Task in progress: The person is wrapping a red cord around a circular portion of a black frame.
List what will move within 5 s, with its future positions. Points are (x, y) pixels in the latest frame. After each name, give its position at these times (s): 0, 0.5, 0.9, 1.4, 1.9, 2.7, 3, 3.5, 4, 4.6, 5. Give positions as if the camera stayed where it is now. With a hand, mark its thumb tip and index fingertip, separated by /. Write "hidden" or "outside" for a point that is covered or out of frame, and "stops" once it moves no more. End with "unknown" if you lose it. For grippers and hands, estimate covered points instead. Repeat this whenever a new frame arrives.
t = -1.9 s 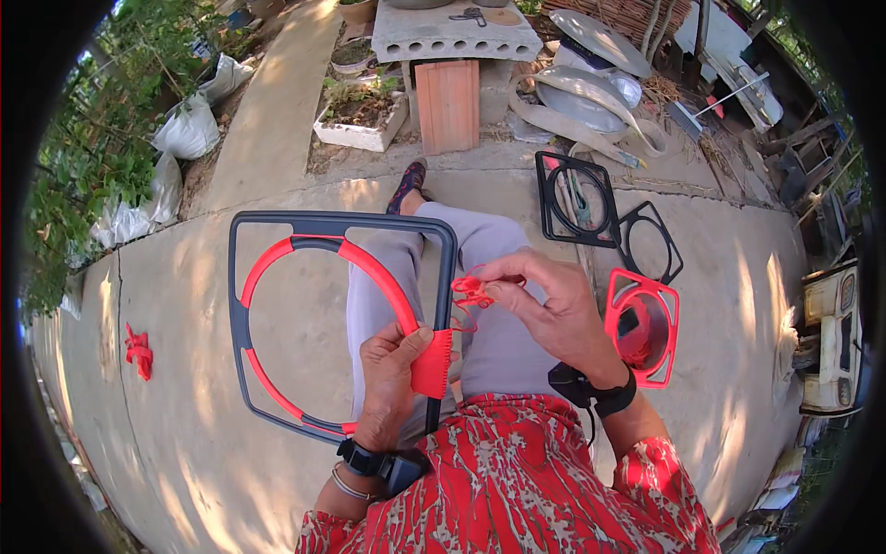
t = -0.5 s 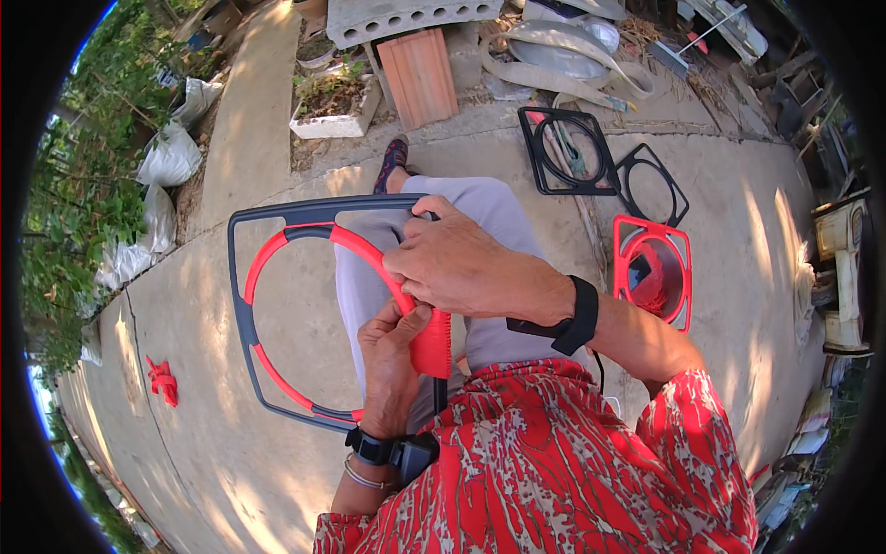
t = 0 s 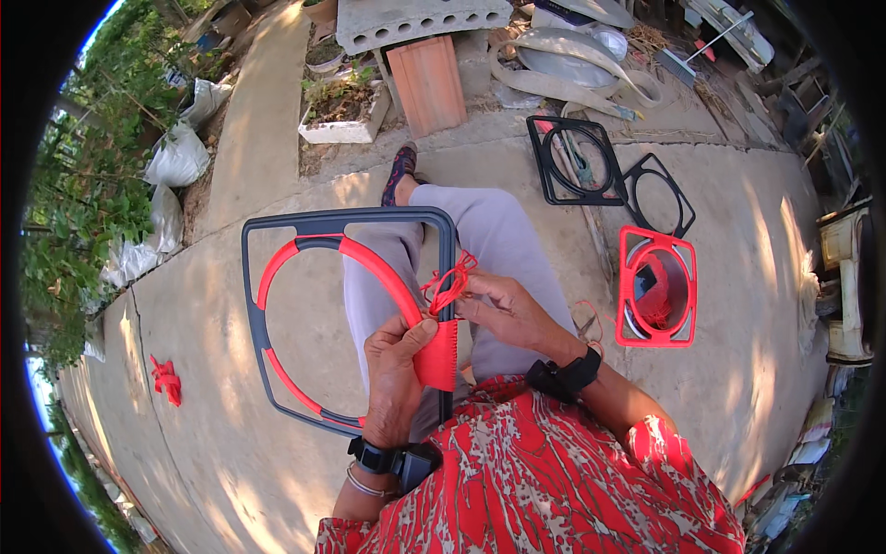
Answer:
black square frame with red-wrapped ring: (346, 324) (355, 322) (346, 330) (346, 332) (348, 328) (358, 305) (364, 303) (365, 304) (361, 312) (353, 327) (349, 332)
bundle of red cord: (447, 287) (457, 283) (527, 316) (642, 299) (493, 315) (518, 309) (531, 302) (526, 313) (544, 304) (439, 251) (450, 246)
left hand: (429, 322)/(428, 311) (433, 321)/(439, 307) (420, 315)/(427, 311) (414, 313)/(421, 313) (423, 314)/(430, 313) (450, 307)/(452, 304) (451, 310)/(453, 308) (449, 304)/(454, 307) (455, 315)/(455, 312) (452, 316)/(452, 309) (443, 317)/(443, 311)
right hand: (458, 309)/(445, 296) (453, 312)/(434, 306) (565, 326)/(564, 320) (632, 285)/(635, 282) (463, 323)/(465, 331) (486, 322)/(494, 332) (500, 321)/(509, 330) (496, 328)/(508, 339) (535, 319)/(530, 316) (454, 263)/(453, 258) (467, 256)/(465, 251)

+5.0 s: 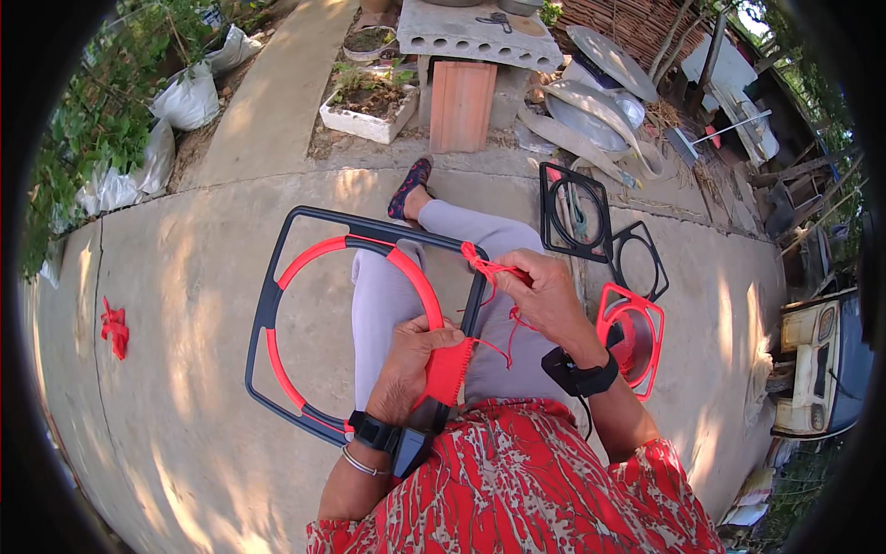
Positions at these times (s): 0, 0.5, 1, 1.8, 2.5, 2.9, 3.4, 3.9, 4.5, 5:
black square frame with red-wrapped ring: (357, 328) (365, 326) (371, 323) (375, 323) (371, 325) (365, 324) (365, 323) (368, 322) stops
bundle of red cord: (486, 267) (450, 309) (451, 311) (455, 322) (428, 322) (448, 316) (445, 323) (481, 304) (595, 356) (519, 347)
right hand: (501, 280)/(498, 274) (465, 321)/(458, 310) (466, 329)/(458, 303) (501, 319)/(492, 311) (469, 352)/(457, 353) (470, 334)/(453, 322) (455, 338)/(439, 321) (496, 307)/(491, 304) (594, 338)/(593, 332) (500, 354)/(506, 369)

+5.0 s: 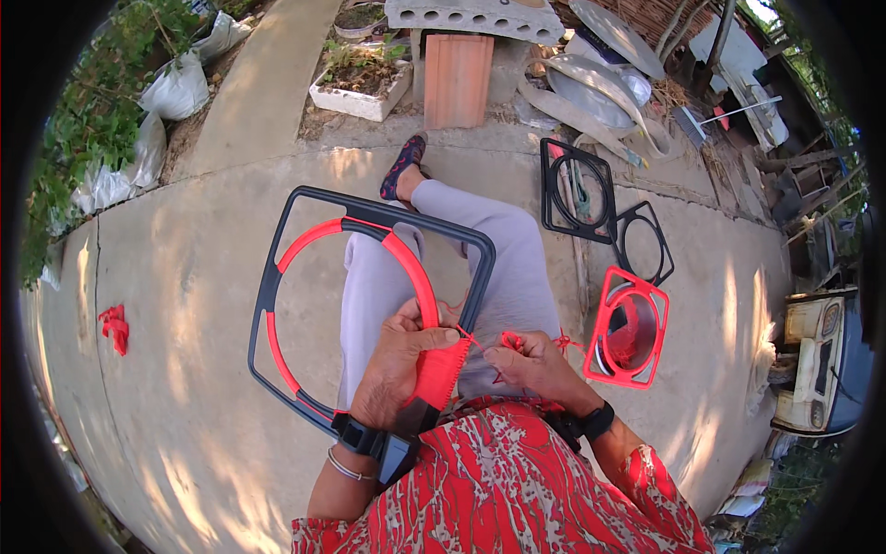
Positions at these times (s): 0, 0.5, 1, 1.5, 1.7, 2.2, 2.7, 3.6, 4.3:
black square frame with red-wrapped ring: (357, 312) (365, 301) (365, 306) (364, 305) (368, 302) (350, 291) (347, 309) (382, 303) (361, 314)
bundle of red cord: (514, 342) (523, 343) (535, 345) (502, 332) (503, 335) (503, 365) (503, 386) (540, 350) (540, 349)
left hand: (453, 335)/(444, 313) (468, 318)/(455, 310) (458, 345)/(444, 327) (462, 334)/(456, 322) (447, 317)/(461, 329) (418, 337)/(450, 368) (428, 373)/(453, 391) (452, 342)/(451, 340) (457, 340)/(453, 330)
right hand: (492, 350)/(499, 365) (499, 354)/(515, 369) (510, 357)/(524, 370) (475, 346)/(485, 351) (475, 350)/(484, 354) (469, 386)/(467, 363) (473, 403)/(470, 383) (506, 358)/(515, 371) (537, 359)/(522, 351)

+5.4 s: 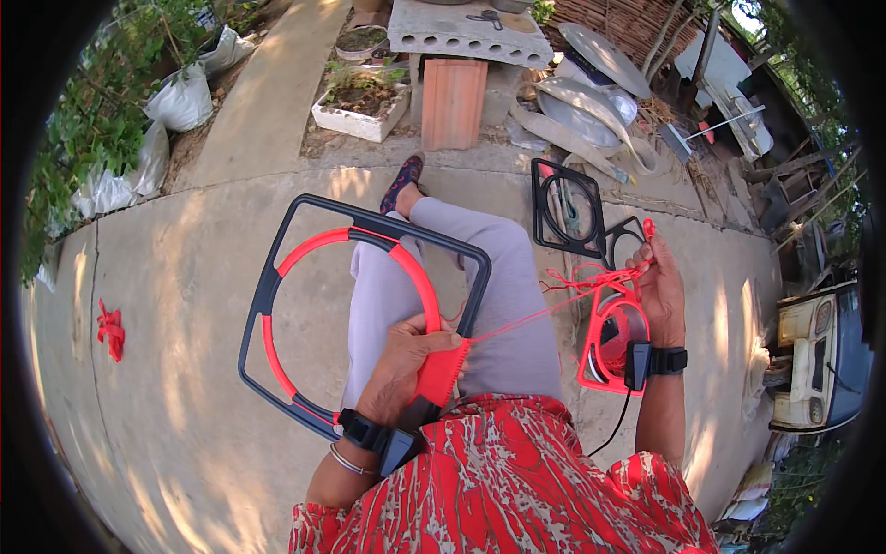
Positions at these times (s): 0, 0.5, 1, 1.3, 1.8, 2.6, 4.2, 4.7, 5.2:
bundle of red cord: (626, 271) (633, 307) (588, 266) (487, 278) (516, 269) (482, 295) (567, 311) (490, 333) (494, 409)
right hand: (655, 240)/(647, 242) (667, 296)/(662, 291) (599, 249)/(589, 241) (455, 287)/(453, 283) (447, 309)/(456, 303) (493, 346)/(484, 336) (553, 318)/(551, 306) (481, 341)/(471, 345) (497, 426)/(501, 423)

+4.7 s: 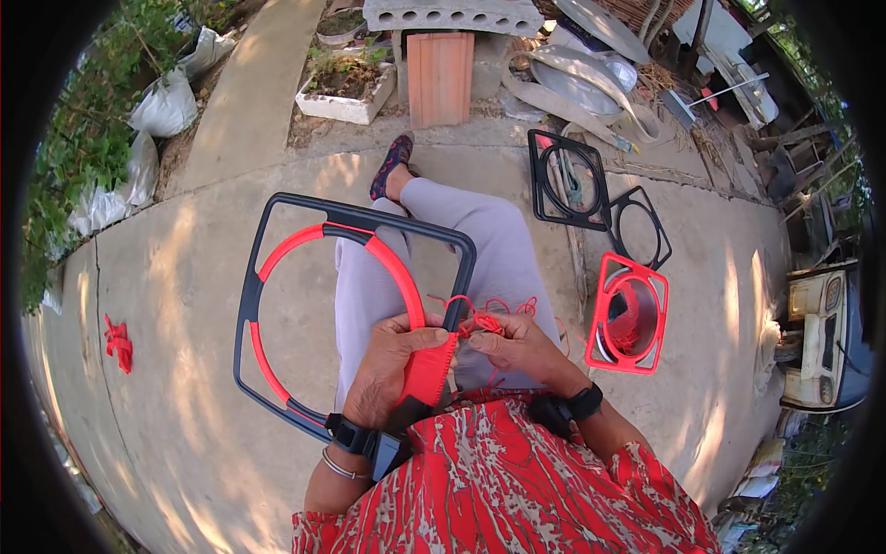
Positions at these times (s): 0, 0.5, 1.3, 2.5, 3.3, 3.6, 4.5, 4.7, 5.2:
bundle of red cord: (486, 323) (492, 405) (536, 373) (580, 347) (436, 297) (435, 301) (446, 320) (436, 321) (447, 320)
left hand: (442, 334)/(440, 321) (443, 333)/(443, 318) (442, 324)/(442, 314) (455, 331)/(458, 334) (449, 334)/(447, 321) (450, 333)/(447, 310) (442, 327)/(437, 312) stops
right hand: (476, 333)/(467, 336) (495, 423)/(500, 420) (541, 388)/(557, 404) (583, 346)/(587, 350) (448, 305)/(446, 291) (449, 313)/(445, 302) (481, 325)/(463, 312) (495, 322)/(483, 324) (471, 320)/(466, 331)

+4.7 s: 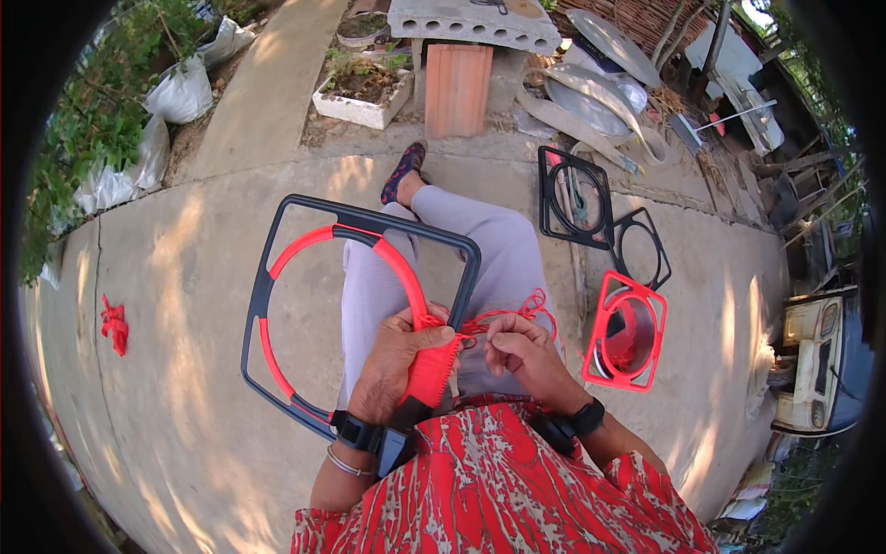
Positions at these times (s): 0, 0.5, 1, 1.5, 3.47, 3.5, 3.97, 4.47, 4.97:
bundle of red cord: (446, 325) (455, 325) (435, 315) (438, 324) (482, 314) (485, 312) (549, 328) (531, 335) hidden
right hand: (503, 330)/(490, 331) (478, 327)/(473, 337) (458, 320)/(445, 313) (453, 328)/(448, 323) (489, 318)/(500, 322) (494, 316)/(507, 321) (558, 315)/(558, 320) (524, 368)/(523, 357) unknown

